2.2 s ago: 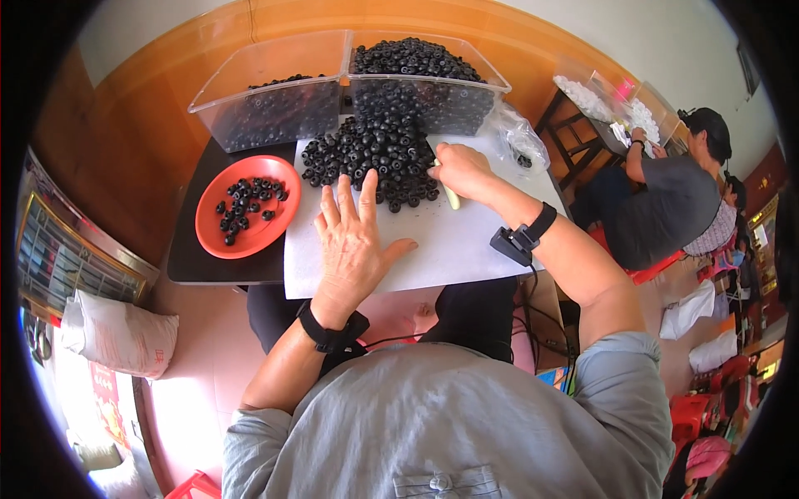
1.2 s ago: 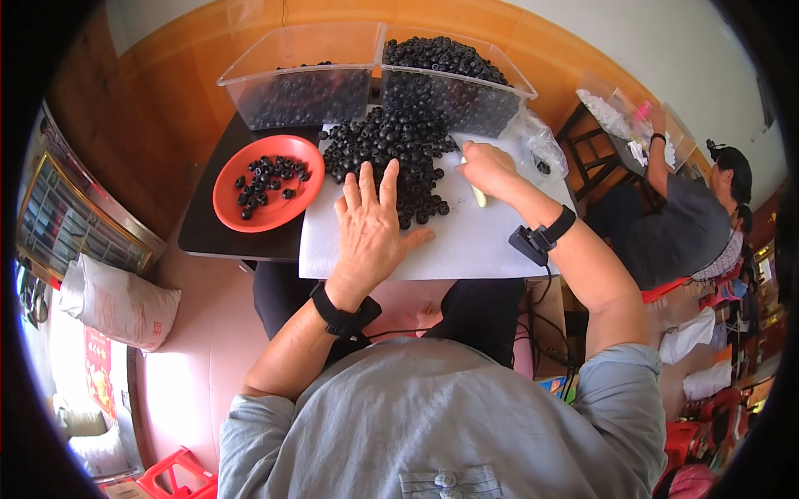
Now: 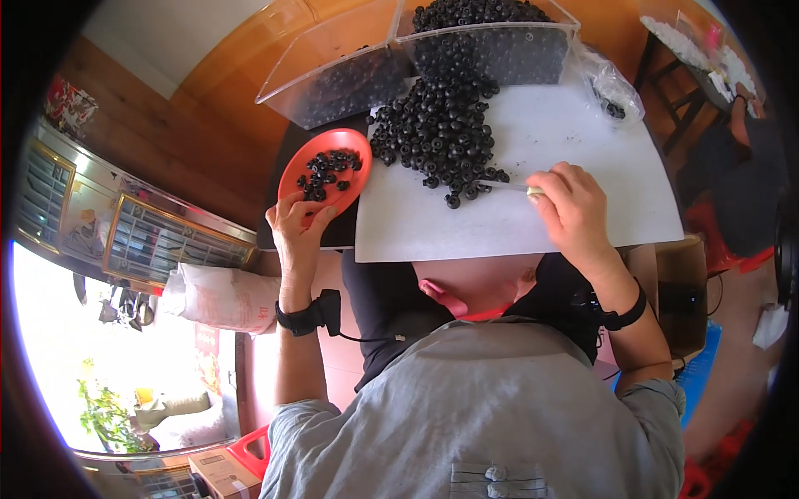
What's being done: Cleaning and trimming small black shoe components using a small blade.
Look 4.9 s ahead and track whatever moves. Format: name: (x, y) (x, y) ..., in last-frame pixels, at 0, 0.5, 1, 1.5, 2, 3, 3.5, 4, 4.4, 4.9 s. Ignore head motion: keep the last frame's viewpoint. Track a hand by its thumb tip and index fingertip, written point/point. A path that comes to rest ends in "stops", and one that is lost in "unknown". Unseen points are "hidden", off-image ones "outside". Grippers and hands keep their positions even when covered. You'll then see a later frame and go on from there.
small knife with pale handle: (527, 190) (526, 206) (527, 204) (525, 204) (527, 204) (527, 202) (527, 201) (528, 199) (528, 217) (544, 221)
small black shoe component: hidden hidden hidden hidden hidden (395, 197) (297, 237) hidden hidden hidden
left hand: (333, 213)/(317, 203) (315, 188)/(313, 174) (360, 125)/(373, 112) (374, 147)/(373, 122) (338, 116)/(336, 102) (395, 209)/(392, 190) (313, 232)/(305, 216) (334, 213)/(328, 197) (365, 218)/(363, 209) (451, 200)/(450, 185)
right hand: (538, 193)/(535, 185) (534, 205)/(542, 194) (529, 207)/(546, 199) (528, 208)/(546, 202) (532, 208)/(548, 198) (530, 205)/(547, 200) (530, 202)/(547, 198) (530, 200)/(547, 199) (533, 216)/(549, 216) (544, 221)/(556, 209)

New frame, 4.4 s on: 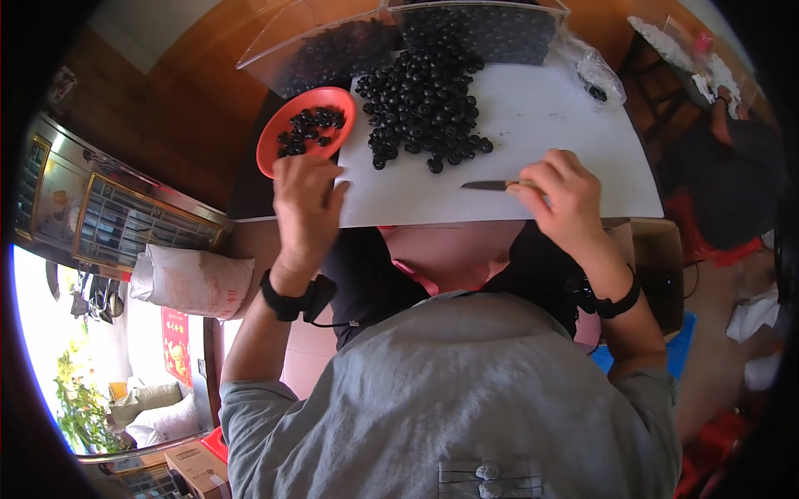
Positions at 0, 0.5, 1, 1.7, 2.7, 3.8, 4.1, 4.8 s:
small knife with pale handle: (509, 186) (525, 192) (509, 199) (497, 157) (488, 176) (493, 180) (495, 172) (549, 145)
small black shoe component: hidden (434, 160) (443, 161) (446, 159) (447, 168) (452, 170) (452, 169) hidden
left hand: (341, 185)/(340, 174) (430, 169)/(430, 154) (440, 169)/(437, 155) (439, 157)/(456, 144) (446, 169)/(461, 154) (448, 170)/(464, 156) (448, 170)/(462, 153) (328, 132)/(332, 113)
right hand: (515, 185)/(531, 185) (524, 192)/(537, 180) (506, 193)/(523, 178) (499, 157)/(509, 163) (487, 172)/(511, 181) (492, 176)/(517, 186) (495, 167)/(515, 179) (551, 142)/(564, 159)

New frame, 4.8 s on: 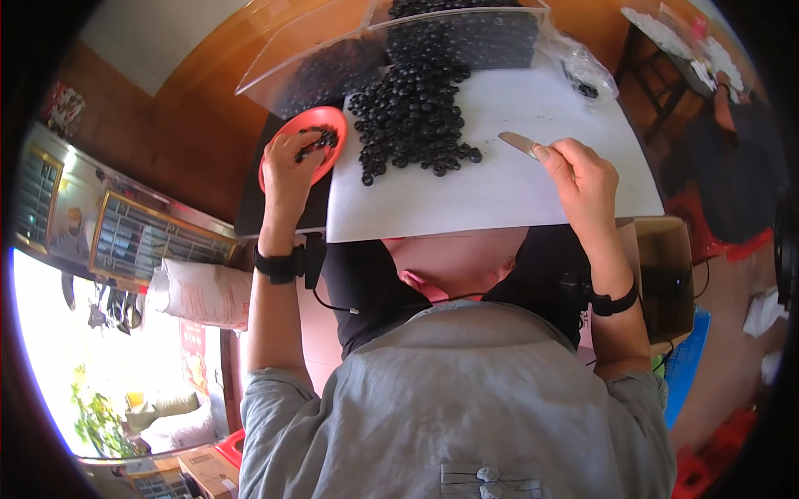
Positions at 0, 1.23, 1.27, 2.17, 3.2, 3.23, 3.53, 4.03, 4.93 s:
small knife with pale handle: (536, 150) (504, 180) (500, 183) (484, 182) (482, 186) (482, 187) (482, 193) (481, 186) (495, 182)
small black shoe component: hidden (454, 189) (453, 188) (443, 184) (441, 188) (441, 188) (442, 187) (443, 190) (391, 167)
left hand: (322, 151)/(326, 133) (452, 197)/(456, 175) (452, 195)/(455, 174) (435, 186)/(450, 168) (437, 190)/(451, 170) (436, 190)/(451, 170) (437, 189)/(452, 172) (437, 191)/(450, 169) (381, 175)/(388, 154)
right hand: (537, 147)/(554, 163) (509, 174)/(526, 181) (504, 178)/(520, 185) (483, 180)/(500, 188) (479, 185)/(504, 192) (479, 185)/(504, 192) (479, 190)/(502, 196) (482, 182)/(506, 195) (497, 180)/(504, 187)

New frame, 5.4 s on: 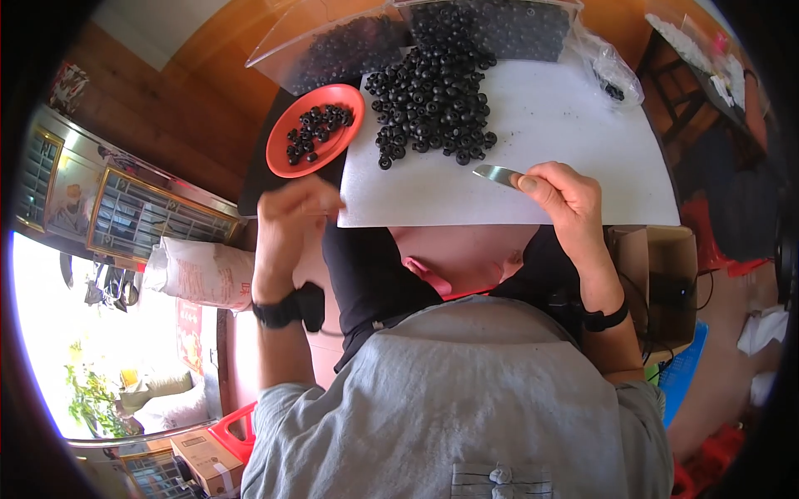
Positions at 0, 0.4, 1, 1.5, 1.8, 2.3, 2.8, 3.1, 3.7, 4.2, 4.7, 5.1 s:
small knife with pale handle: (517, 181) (511, 179) (554, 146) (552, 148) (547, 146) (555, 147) (556, 147) (555, 148) (546, 149) (550, 150) (540, 147) (547, 148)
left hand: (328, 203)/(336, 204) (348, 236)/(338, 225) (365, 222)/(356, 210) (364, 235)/(356, 213) (362, 234)/(360, 214) (352, 247)/(349, 229) (351, 241)/(345, 228) (353, 248)/(345, 229) (352, 247)/(352, 226) (354, 242)/(358, 219) (346, 239)/(354, 222) (369, 220)/(376, 202)
right hand: (519, 177)/(524, 181) (514, 178)/(525, 181) (559, 151)/(568, 151) (552, 150)/(561, 150) (554, 151)/(562, 151) (555, 147)/(563, 147) (557, 149)/(566, 149) (555, 149)/(566, 150) (547, 152)/(556, 152) stops

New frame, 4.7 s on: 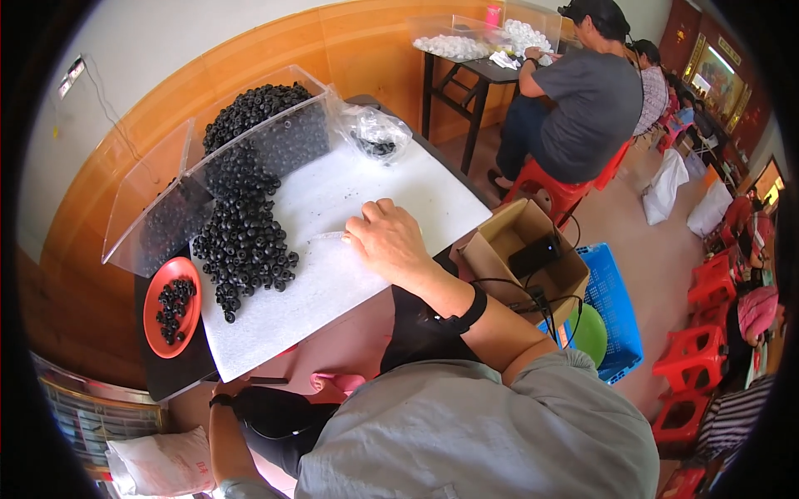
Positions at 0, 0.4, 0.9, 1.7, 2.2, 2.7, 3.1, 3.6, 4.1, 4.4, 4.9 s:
small knife with pale handle: (346, 235) (352, 232) (352, 230) (353, 226) (352, 226) (355, 221) (357, 220) (341, 254) (348, 249) (320, 296) (353, 253)
small black shoe component: hidden hidden hidden (231, 312) (231, 312) (231, 312) (232, 306) (244, 306) (257, 306) (265, 306) (266, 300)
left hand: (252, 383)/(251, 366) (260, 359)/(258, 340) (272, 345)/(269, 325) unknown
right hand: (353, 236)/(359, 231) (350, 237)/(356, 231) (353, 232)/(362, 228) (355, 225)/(362, 223) (356, 227)/(357, 221) (358, 224)/(360, 220) (358, 223)/(361, 219) (343, 257)/(346, 248) (348, 253)/(354, 246) (329, 287)/(333, 281) (353, 254)/(362, 245)

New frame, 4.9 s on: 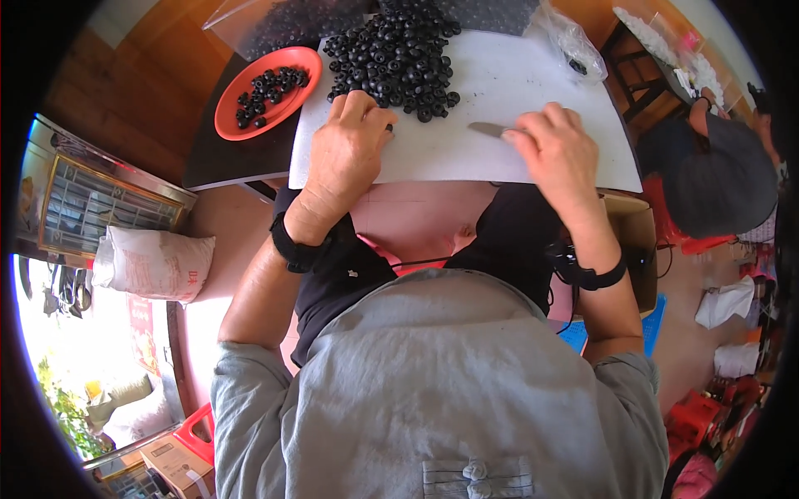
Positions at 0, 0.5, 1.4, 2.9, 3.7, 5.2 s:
small knife with pale handle: (508, 133) (507, 125) (468, 125) (465, 131) stops
small black shoe component: (388, 127) (419, 122) (424, 125) (423, 127) (428, 127) hidden
left hand: (385, 132)/(392, 116) (412, 126)/(424, 111) (422, 126)/(441, 106) (423, 127)/(445, 110) (428, 127)/(446, 115) (397, 130)/(405, 115)
right hand: (508, 134)/(521, 132) (501, 127)/(516, 129) (469, 121)/(495, 142) (462, 126)/(497, 145) (466, 129)/(495, 146) (470, 126)/(495, 142)

